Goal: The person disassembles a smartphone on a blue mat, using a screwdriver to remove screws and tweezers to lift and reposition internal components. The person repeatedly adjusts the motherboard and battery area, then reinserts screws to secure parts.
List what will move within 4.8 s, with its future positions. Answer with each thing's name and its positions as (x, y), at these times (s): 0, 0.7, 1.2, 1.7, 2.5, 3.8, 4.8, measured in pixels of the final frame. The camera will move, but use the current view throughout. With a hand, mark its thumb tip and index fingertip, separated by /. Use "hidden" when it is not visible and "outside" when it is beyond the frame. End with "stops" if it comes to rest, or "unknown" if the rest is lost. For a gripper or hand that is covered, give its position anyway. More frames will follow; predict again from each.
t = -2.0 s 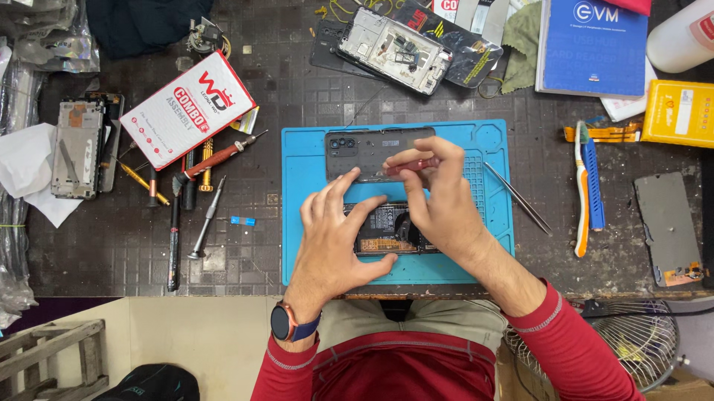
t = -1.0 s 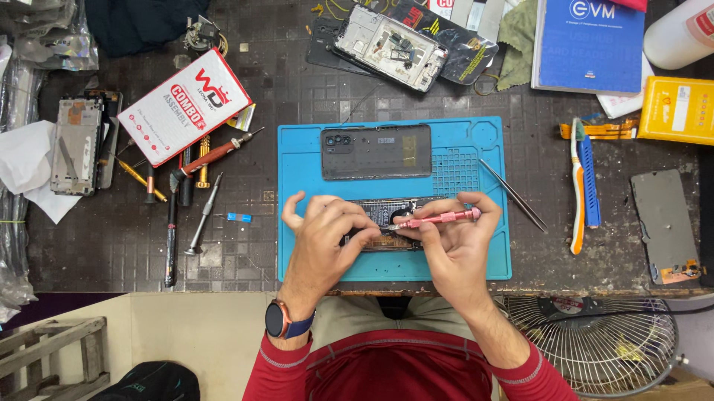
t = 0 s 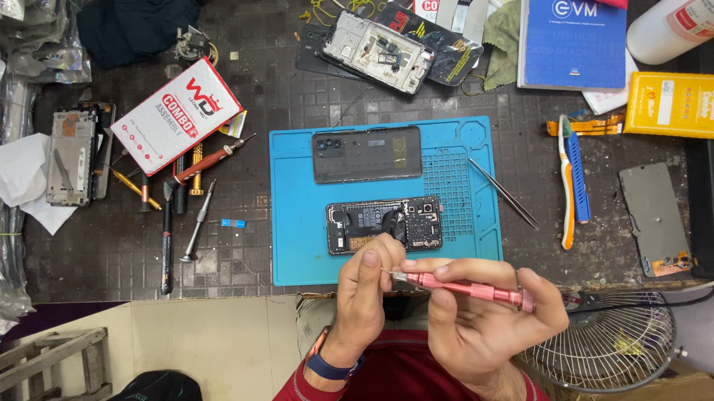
pink precision screwdriver: (463, 288) (455, 286) (458, 278) (443, 246) hidden hidden (410, 148)
left hand: (371, 252)/(383, 284) (381, 247)/(393, 270) (376, 247)/(398, 268) (281, 224)/(325, 228) stops
right hand: (437, 283)/(517, 269) (432, 277)/(488, 278) (439, 275)/(509, 256) (430, 251)/(460, 226) (414, 260)/(414, 244) (420, 250)/(443, 231) (407, 151)/(417, 141)

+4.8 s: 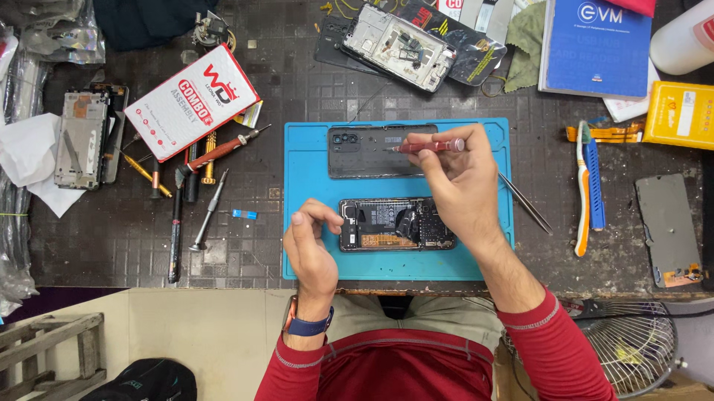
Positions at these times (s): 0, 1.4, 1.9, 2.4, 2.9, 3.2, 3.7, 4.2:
pink precision screwdriver: (430, 147) (511, 228) (509, 219) (508, 220) (507, 227) (493, 221) (468, 210) (464, 213)
left hand: (295, 213)/(334, 224) (427, 262)/(431, 236) stops
right hand: (426, 150)/(437, 140) (495, 229)/(545, 213) (493, 217)/(539, 202) (492, 218)/(535, 203) (485, 225)/(529, 214) (466, 239)/(470, 215) (461, 213)/(482, 198) (468, 211)/(510, 205)

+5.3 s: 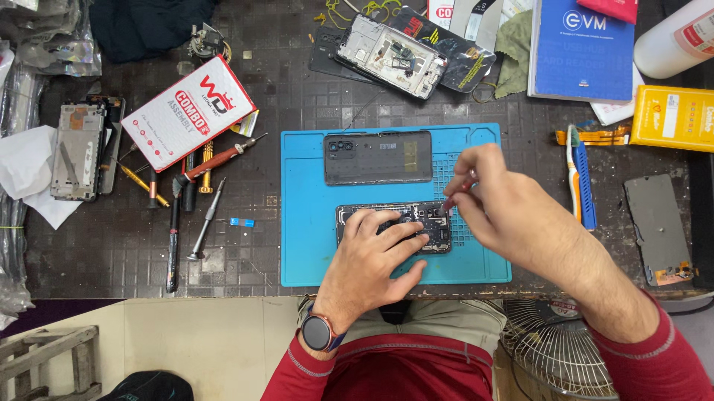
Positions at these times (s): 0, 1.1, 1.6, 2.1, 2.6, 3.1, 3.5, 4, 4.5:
pink precision screwdriver: (459, 192) (465, 145) (469, 178) (462, 180) (464, 181) (464, 182) (438, 204) hidden hidden
right hand: (460, 194)/(473, 168) (466, 145)/(494, 127) (460, 184)/(493, 148) (451, 186)/(481, 152) (449, 190)/(484, 155) (450, 190)/(484, 157) (430, 210)/(451, 192) (420, 215)/(407, 191) (422, 200)/(454, 193)

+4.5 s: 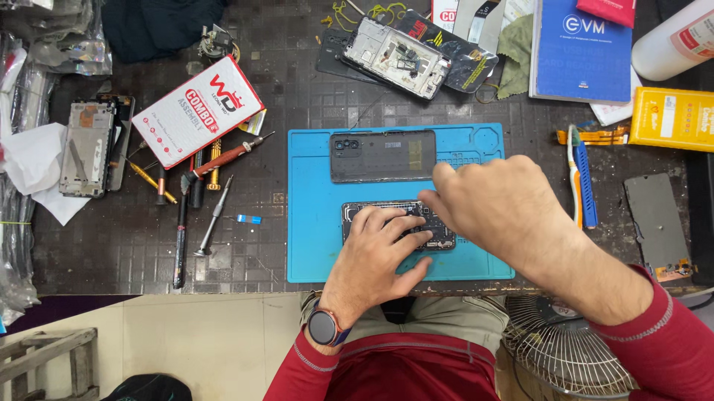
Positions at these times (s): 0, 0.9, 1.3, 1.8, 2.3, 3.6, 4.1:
pink precision screwdriver: hidden hidden hidden (451, 187) (407, 152) (396, 149) (412, 144)
right hand: (427, 198)/(458, 190) (431, 196)/(463, 181) (425, 201)/(454, 192) (453, 195)/(463, 173) (404, 158)/(418, 148) (399, 156)/(411, 147) (415, 148)/(427, 137)

